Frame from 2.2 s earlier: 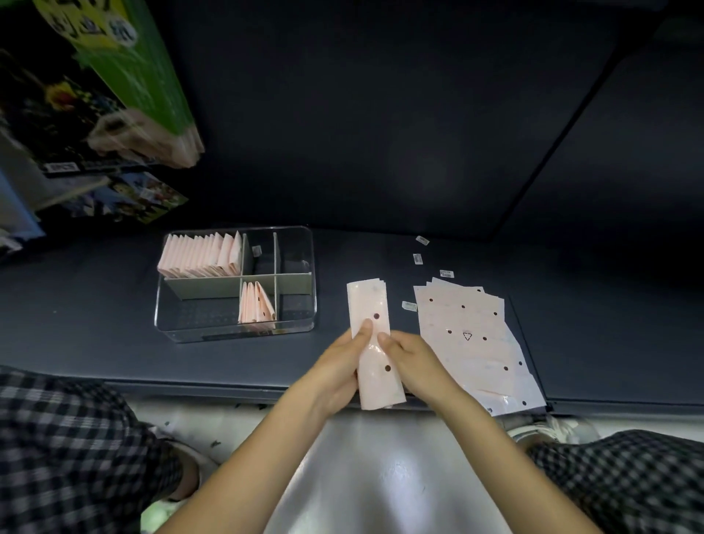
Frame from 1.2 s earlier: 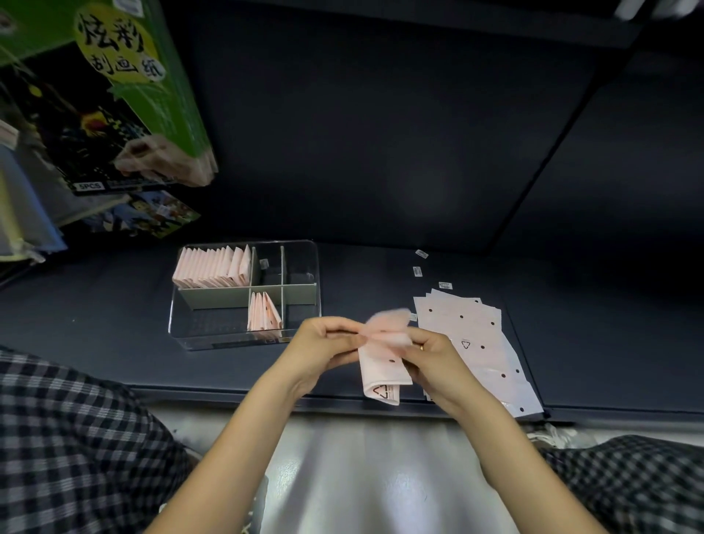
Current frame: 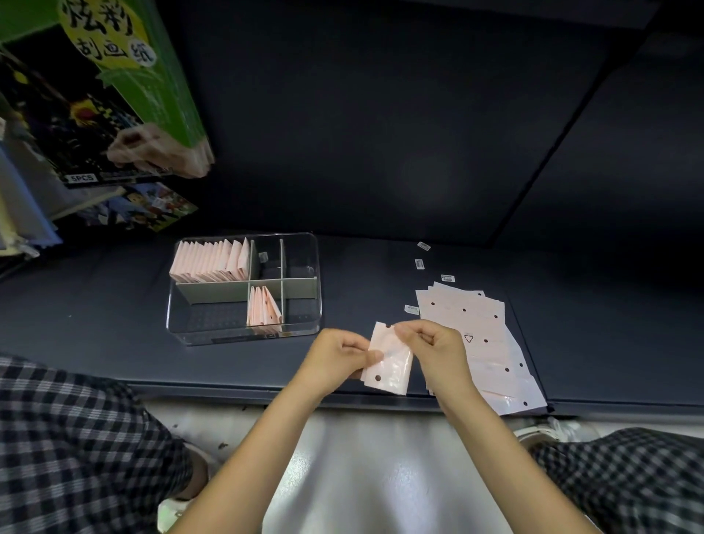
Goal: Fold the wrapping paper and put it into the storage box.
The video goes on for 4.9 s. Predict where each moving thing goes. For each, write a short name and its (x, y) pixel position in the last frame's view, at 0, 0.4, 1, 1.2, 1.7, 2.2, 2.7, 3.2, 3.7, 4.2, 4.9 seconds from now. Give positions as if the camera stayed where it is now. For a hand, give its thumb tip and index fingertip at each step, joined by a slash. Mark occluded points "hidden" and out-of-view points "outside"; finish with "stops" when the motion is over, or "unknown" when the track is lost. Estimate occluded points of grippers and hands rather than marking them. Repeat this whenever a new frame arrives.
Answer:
pink dotted wrapping paper: (388, 359) (364, 338) (310, 300) (283, 293) (275, 300) (268, 298) hidden hidden hidden hidden hidden
pink dotted wrapping paper: (469, 339) (469, 339) (469, 339) (469, 339) (469, 339) (469, 339) (463, 343) (437, 351) (385, 368) (383, 367) (378, 365)
left hand: (383, 353)/(382, 355) (352, 336)/(356, 338) (272, 308)/(270, 310) (264, 308)/(262, 309) (262, 314)/(260, 302) (266, 304)/(269, 310) (358, 355)/(361, 350) (373, 392)/(369, 333) (351, 370)/(356, 372) (371, 410)/(375, 397) (374, 435)/(359, 383)
right hand: (396, 328)/(390, 330) (372, 341)/(367, 351) (321, 308)/(320, 311) (293, 298)/(294, 301) (283, 303)/(282, 307) (277, 315)/(277, 312) (455, 387)/(468, 373) (422, 364)/(425, 382) (437, 325)/(417, 337) (402, 392)/(403, 374) (397, 398)/(400, 370)

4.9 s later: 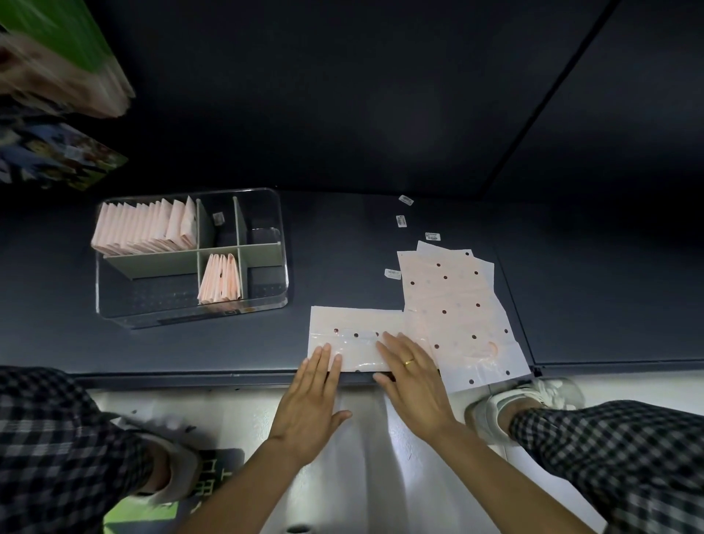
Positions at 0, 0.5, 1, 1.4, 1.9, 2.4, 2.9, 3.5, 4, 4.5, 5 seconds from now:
pink dotted wrapping paper: (356, 338) (355, 339) (354, 338) (351, 345) (352, 335) (347, 345) (372, 318) (364, 311) (367, 348) (361, 352) (371, 337)
left hand: (352, 415)/(335, 359) (347, 402)/(351, 361) (347, 381)/(342, 344) (306, 364)/(320, 349) (307, 337)/(301, 329) (353, 385)/(350, 352) (362, 310)/(381, 311) (344, 310)/(348, 310) (335, 317)/(345, 318) (348, 310)/(354, 322) (360, 335)/(359, 342)
right hand: (377, 374)/(380, 344) (387, 396)/(388, 363) (399, 383)/(398, 375) (387, 363)/(391, 357) (387, 331)/(406, 341) (381, 341)/(397, 338) (375, 297)/(364, 301) (370, 308)/(364, 316) (380, 317)/(373, 320) (383, 320)/(373, 329) (381, 300)/(373, 306)

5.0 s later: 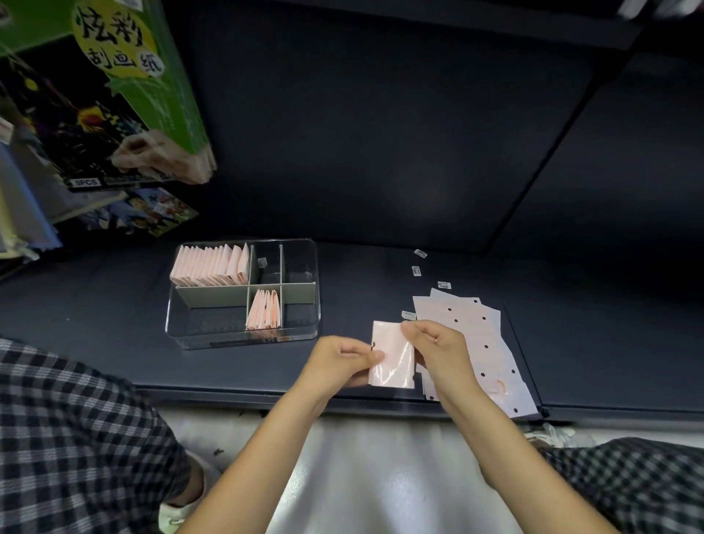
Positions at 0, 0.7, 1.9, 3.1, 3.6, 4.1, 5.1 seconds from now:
pink dotted wrapping paper: (393, 355) (344, 330) (276, 303) hidden hidden hidden hidden
pink dotted wrapping paper: (464, 342) (464, 342) (464, 342) (452, 342) (447, 347) (389, 367) (370, 374)
left hand: (383, 353)/(383, 358) (332, 330)/(333, 332) (262, 312)/(260, 316) (329, 328)/(329, 323) (365, 396)/(368, 367) (381, 382)/(382, 376) (332, 401)/(345, 378)
right hand: (401, 326)/(394, 330) (355, 337)/(352, 342) (286, 304)/(286, 309) (443, 376)/(458, 355) (460, 369)/(459, 371) (380, 380)/(384, 389) (408, 375)/(403, 381)

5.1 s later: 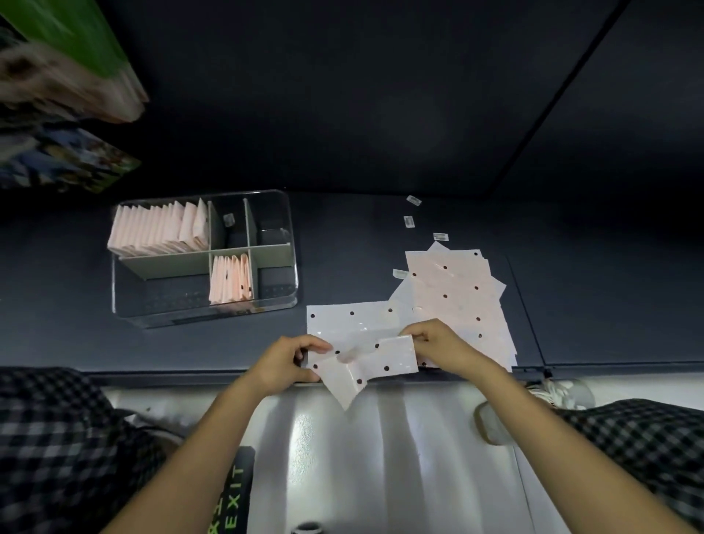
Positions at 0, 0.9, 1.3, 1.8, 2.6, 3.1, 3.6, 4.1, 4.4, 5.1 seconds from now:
pink dotted wrapping paper: (357, 346) (360, 341) (360, 342) (362, 338) (356, 336) (354, 337) (351, 338) (372, 305) (382, 307) (367, 339)
left hand: (316, 378)/(330, 351) (349, 391)/(350, 345) (346, 376)/(349, 339) (319, 347)/(317, 356) (370, 392)/(358, 338) (360, 392)/(358, 341) (351, 351)/(347, 325) (366, 295)/(381, 295) (355, 304)/(361, 301) (348, 292)/(359, 304)
right hand: (400, 345)/(395, 353) (389, 367)/(400, 350) (402, 372)/(399, 372) (399, 355)/(407, 337) (412, 322)/(413, 323) (380, 354)/(389, 319) (390, 344)/(388, 338) (382, 296)/(380, 309) (391, 297)/(385, 297) (393, 297)/(372, 306)

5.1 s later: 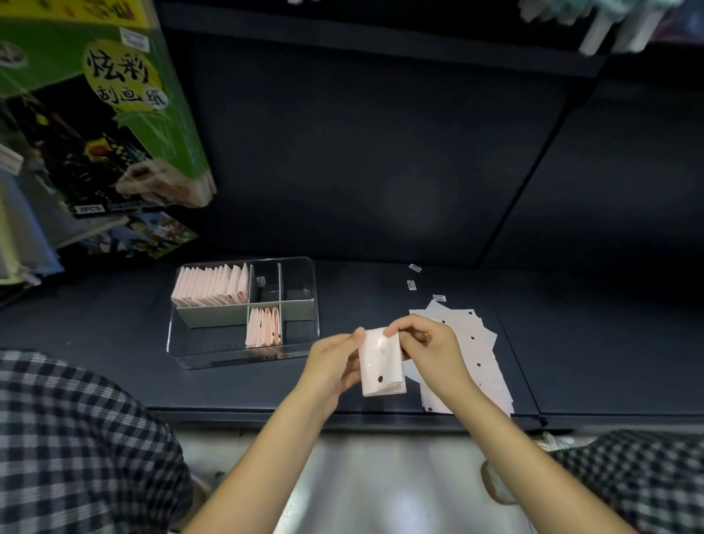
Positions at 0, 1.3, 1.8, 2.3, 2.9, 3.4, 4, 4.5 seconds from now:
pink dotted wrapping paper: (382, 361) (338, 341) (311, 329) (291, 325) (282, 322) (298, 328) stops
pink dotted wrapping paper: (461, 348) (461, 348) (461, 348) (461, 348) (461, 348) (440, 352) (385, 377) (377, 376)
left hand: (365, 329)/(374, 340) (320, 342)/(324, 342) (303, 346)/(296, 334) (273, 339)/(272, 327) (281, 336)/(281, 333) (319, 345)/(321, 337) (354, 382)/(359, 374) (352, 352)/(350, 329)
right hand: (400, 334)/(384, 338) (351, 354)/(349, 357) (320, 334)/(322, 338) (301, 322)/(299, 327) (346, 355)/(345, 341) (444, 382)/(441, 379) (415, 396)/(414, 386) (407, 376)/(407, 376)

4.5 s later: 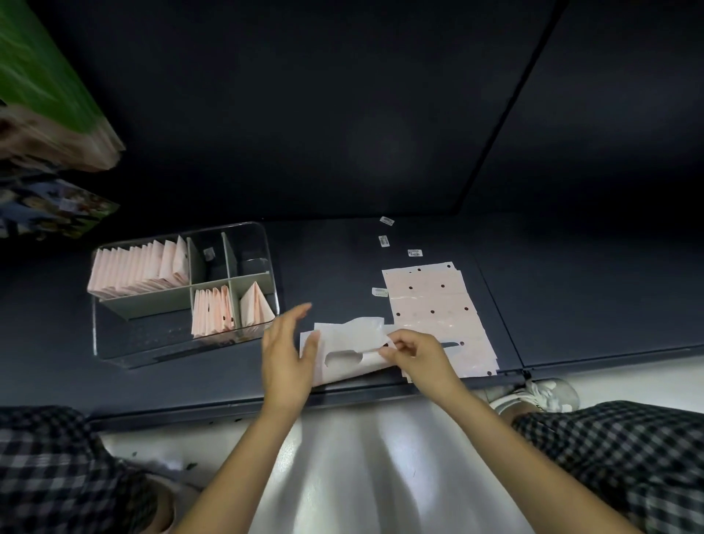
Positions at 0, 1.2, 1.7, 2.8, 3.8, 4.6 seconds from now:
pink dotted wrapping paper: (348, 352) (362, 366) (363, 360) (361, 359) (355, 354) (364, 342)
left hand: (315, 332)/(310, 305) (330, 368)/(327, 348) (347, 441)/(342, 389) (334, 386)/(338, 369) (317, 358)/(310, 349) (338, 346)/(343, 349)
right hand: (381, 351)/(380, 353) (403, 374)/(405, 382) (404, 360)/(405, 364) (397, 397)/(394, 390) (390, 350)/(396, 340) (399, 314)/(399, 321)

